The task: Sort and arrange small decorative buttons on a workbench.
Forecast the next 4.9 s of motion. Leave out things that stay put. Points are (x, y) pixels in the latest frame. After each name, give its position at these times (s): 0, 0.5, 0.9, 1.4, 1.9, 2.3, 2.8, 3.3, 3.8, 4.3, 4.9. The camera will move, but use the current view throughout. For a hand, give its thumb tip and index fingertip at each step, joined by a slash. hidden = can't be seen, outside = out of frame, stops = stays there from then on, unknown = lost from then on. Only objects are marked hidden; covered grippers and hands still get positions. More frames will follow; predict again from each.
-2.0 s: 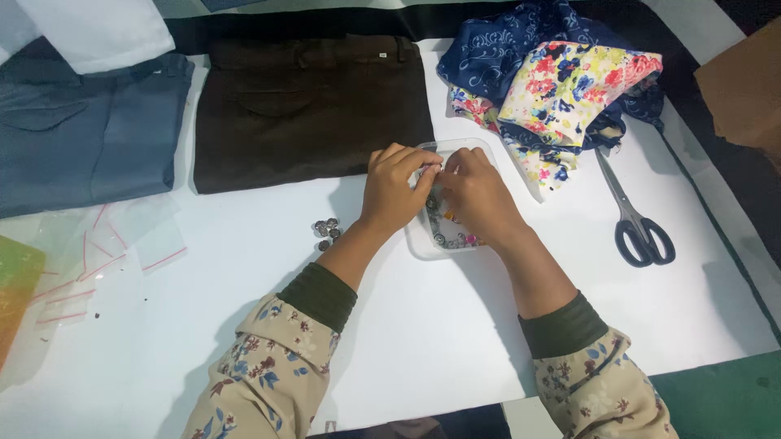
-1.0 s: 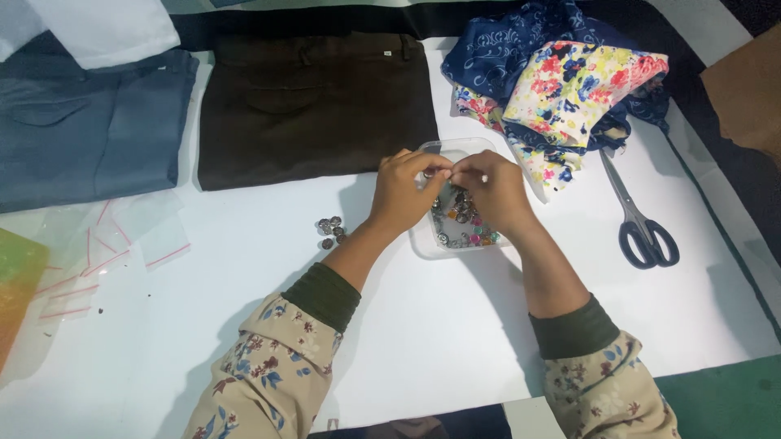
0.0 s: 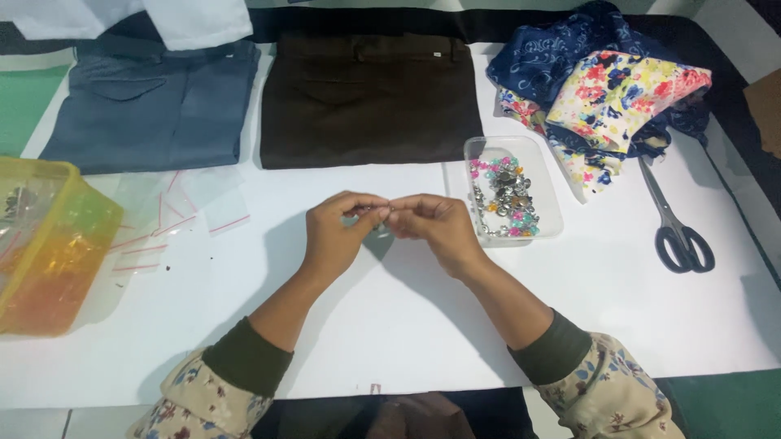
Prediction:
small clear zip bag: (226, 210) (226, 210) (226, 210) (225, 215) (225, 220) (236, 213) (248, 208) (338, 174) (347, 193) (344, 209) (336, 202)
left hand: (387, 212)/(386, 201) (363, 237)/(366, 232) (364, 235)/(360, 227) (221, 196)/(214, 186) (208, 243)/(204, 222) (211, 228)/(214, 227) (231, 217)/(220, 207) (323, 167)/(317, 168) (333, 192)/(329, 208) (347, 216)/(341, 206) (350, 207)/(336, 182)
right hand: (390, 216)/(389, 204) (390, 230)/(389, 225) (388, 226)/(386, 219) (338, 258)/(332, 256) (245, 244)/(236, 230) (245, 224)/(246, 221) (248, 217)/(243, 215) (345, 184)/(341, 169) (348, 200)/(347, 196) (346, 212)/(347, 194) (361, 194)/(358, 183)

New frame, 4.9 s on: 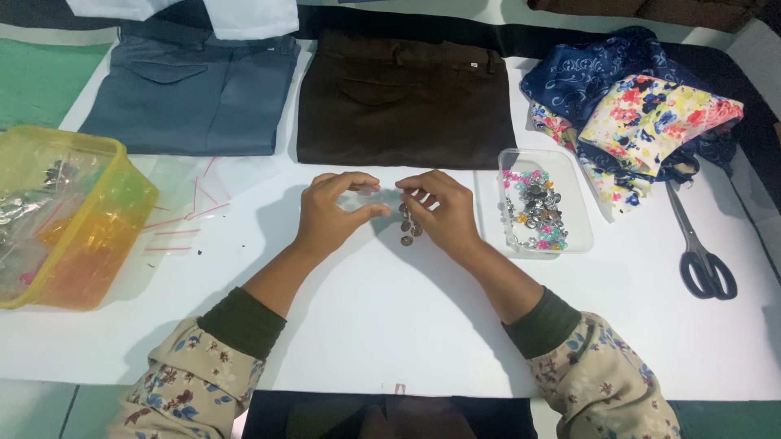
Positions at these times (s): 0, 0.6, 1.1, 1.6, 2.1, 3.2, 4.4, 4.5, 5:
left hand: (389, 208)/(378, 182) (392, 221)/(380, 189) stops
right hand: (400, 195)/(399, 185) (408, 207)/(403, 202) (398, 189)/(395, 186) (398, 191)/(394, 187) (417, 202)/(410, 190) (409, 199)/(403, 193) (404, 215)/(402, 211) (408, 202)/(406, 199) (395, 200)/(394, 195)

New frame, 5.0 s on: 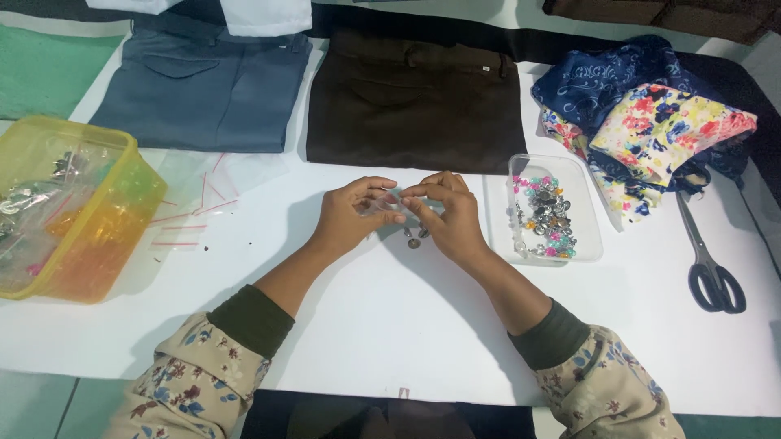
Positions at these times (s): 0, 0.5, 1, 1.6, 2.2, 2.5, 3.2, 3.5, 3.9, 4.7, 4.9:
silver metal button: (414, 243) (414, 243) (414, 243) (414, 243) (414, 243) (414, 243) (414, 243) (416, 243) (415, 235) (403, 208) hidden
silver metal button: (425, 223) (425, 223) (425, 223) (425, 223) (424, 225) (418, 205) hidden hidden hidden hidden hidden
silver metal button: (408, 232) (405, 229) (413, 197) hidden hidden hidden hidden hidden hidden hidden hidden
right hand: (405, 199)/(404, 195) (403, 241)/(404, 230) (415, 198)/(413, 193) (423, 190)/(418, 187) (424, 225)/(422, 221) (416, 200)/(420, 197) (409, 214)/(411, 211) (419, 245)/(417, 235) (416, 233)/(417, 228) (407, 210)/(409, 204) (421, 230)/(422, 222)

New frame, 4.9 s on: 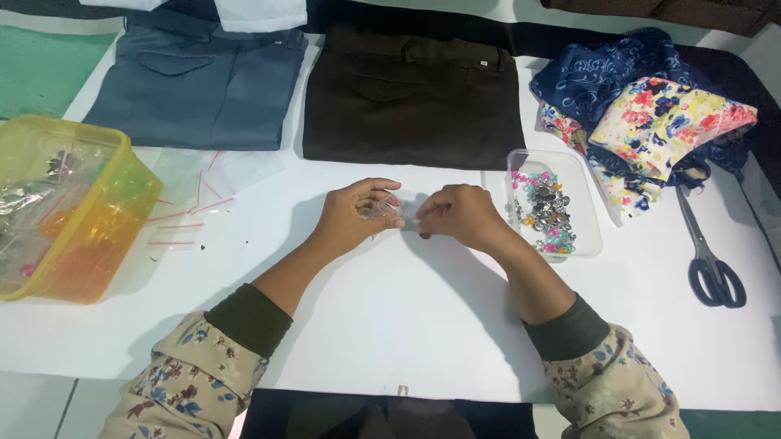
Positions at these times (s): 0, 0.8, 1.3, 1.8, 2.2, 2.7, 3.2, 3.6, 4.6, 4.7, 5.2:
small clear zip bag: (381, 210) (386, 209) (387, 210) (386, 211) (389, 208) (391, 206) (392, 202) (398, 202) (216, 173) (137, 189) outside
silver metal button: (425, 234) (406, 202) hidden hidden hidden hidden hidden hidden hidden hidden hidden
silver metal button: (439, 233) (439, 233) (439, 233) (432, 232) (405, 202) hidden hidden hidden hidden hidden hidden
left hand: (404, 225)/(398, 189) (402, 228)/(398, 190) (401, 228)/(399, 192) (402, 230)/(399, 191) (400, 228)/(398, 191) (399, 216)/(398, 190) (403, 217)/(403, 181) (407, 216)/(408, 203) (252, 195)/(236, 180) (180, 206)/(160, 185) outside
right hand: (420, 227)/(421, 218) (404, 209)/(409, 200) (411, 208)/(413, 201) (435, 233)/(434, 225) (410, 208)/(406, 198) (409, 214)/(399, 205) (404, 201)/(405, 194) (407, 194)/(413, 181) (201, 149)/(198, 110) (124, 162)/(116, 120) outside

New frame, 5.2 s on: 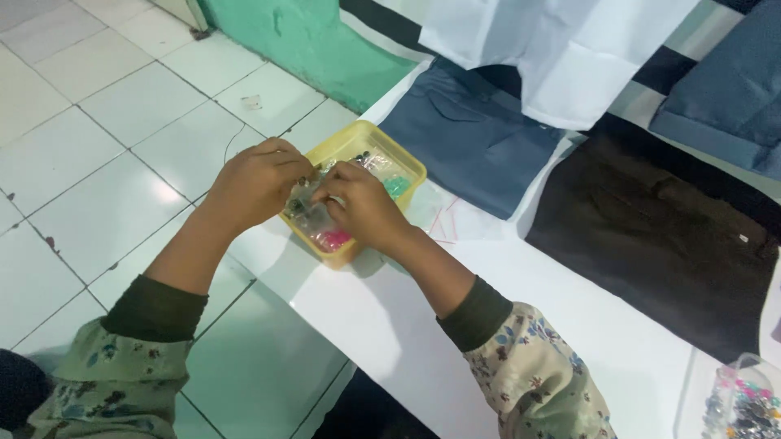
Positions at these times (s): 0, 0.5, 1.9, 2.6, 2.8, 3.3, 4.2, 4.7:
left hand: (290, 179)/(306, 173) (283, 199)/(285, 200) (763, 421)/outside (755, 426)/(767, 425) outside outside outside (741, 394)/(755, 376)
right hand: (326, 204)/(319, 200) (321, 236)/(321, 242) outside outside outside outside outside outside

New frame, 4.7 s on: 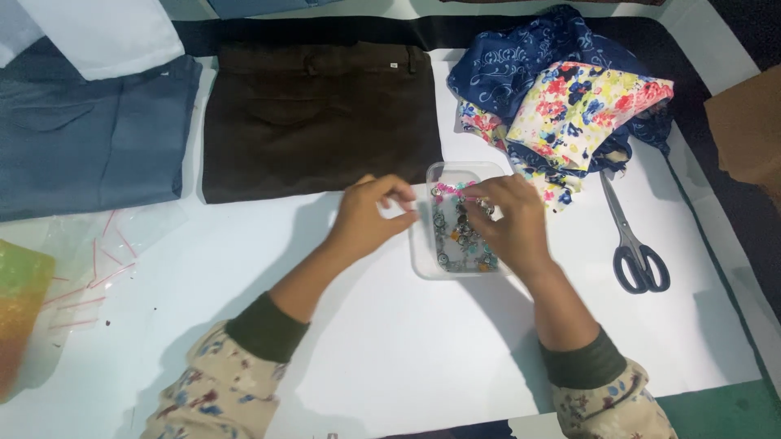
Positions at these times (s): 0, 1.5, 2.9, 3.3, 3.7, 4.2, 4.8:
pink button: hidden hidden hidden hidden hidden (401, 180) (324, 249)
left hand: (414, 220)/(411, 199) (320, 243)/(322, 226) (444, 187)/(448, 192) (444, 192)/(444, 195) (445, 196)/(445, 197) (401, 188)/(401, 178) (322, 258)/(324, 246)
right hand: (468, 202)/(463, 192) (332, 243)/(333, 238) (471, 187)/(464, 186) (471, 195)/(461, 195) (473, 195)/(465, 194) (454, 194)/(453, 185) (348, 252)/(343, 244)

